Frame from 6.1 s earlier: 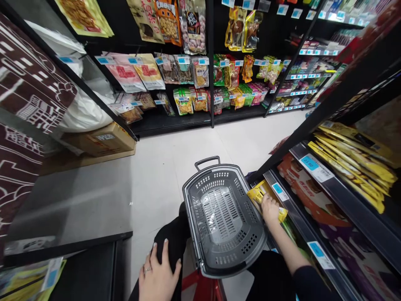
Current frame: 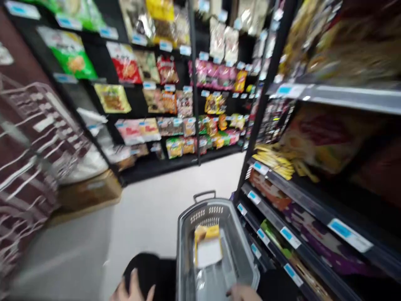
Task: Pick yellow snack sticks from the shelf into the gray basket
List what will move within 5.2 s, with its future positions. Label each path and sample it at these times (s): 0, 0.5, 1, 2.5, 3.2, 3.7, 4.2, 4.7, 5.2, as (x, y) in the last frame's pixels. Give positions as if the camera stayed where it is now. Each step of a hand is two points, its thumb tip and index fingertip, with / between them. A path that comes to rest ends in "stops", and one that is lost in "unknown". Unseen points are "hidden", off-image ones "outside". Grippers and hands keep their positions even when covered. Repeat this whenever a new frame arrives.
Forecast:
yellow snack stick: hidden hidden (239, 187) (191, 295) (207, 264) (209, 264) (214, 270) (213, 265) (213, 263)

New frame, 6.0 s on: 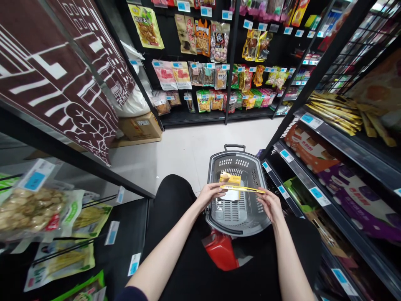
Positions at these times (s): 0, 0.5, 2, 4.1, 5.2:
yellow snack stick: (242, 189) (240, 191) (240, 192) (228, 187) (226, 187)
left hand: (223, 189)/(225, 184) (225, 186)/(224, 189) (223, 190)/(222, 180) (237, 224)/(235, 215) (219, 207)/(223, 205)
right hand: (262, 194)/(260, 189) (259, 192)/(261, 200) (256, 194)/(257, 187) (237, 192)/(238, 192) (336, 119)/(338, 120)

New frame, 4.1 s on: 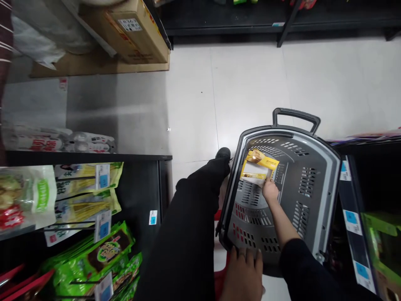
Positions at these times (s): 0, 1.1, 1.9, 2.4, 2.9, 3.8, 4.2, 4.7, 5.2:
yellow snack stick: (256, 176) (260, 209) (260, 209) hidden hidden hidden hidden hidden hidden
yellow snack stick: hidden hidden hidden (307, 270) (303, 266) (299, 260) stops
gray plastic shopping basket: (279, 199) (271, 208) (277, 223) stops
left hand: (267, 289)/(263, 251) (242, 235)/(247, 225) (277, 265)/(273, 252) (289, 291)/(286, 254) (278, 267)/(277, 232) (273, 253)/(272, 227) (276, 252)/(274, 237) (276, 248)/(271, 240) (274, 243)/(269, 237)

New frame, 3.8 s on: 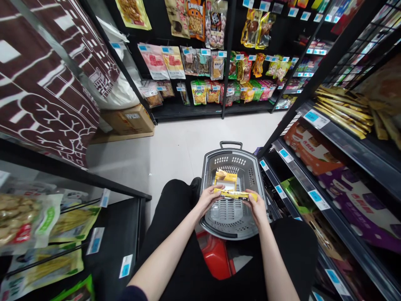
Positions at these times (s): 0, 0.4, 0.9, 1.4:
left hand: (222, 192)/(222, 186) (223, 192)/(224, 190) (223, 190)/(223, 194) (223, 190)/(222, 193)
right hand: (248, 194)/(247, 191) (251, 193)/(250, 194) (251, 193)/(250, 200) (251, 193)/(251, 201)

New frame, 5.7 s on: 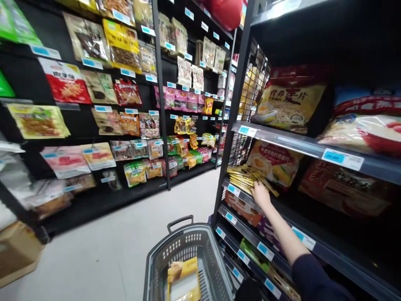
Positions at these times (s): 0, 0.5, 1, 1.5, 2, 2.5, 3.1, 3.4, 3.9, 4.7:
yellow snack stick: (247, 180) (246, 185) outside outside outside outside outside outside outside outside
right hand: (255, 188)/(255, 186) (256, 194)/(254, 196) outside outside outside outside outside/(223, 299) outside/(225, 297) outside outside

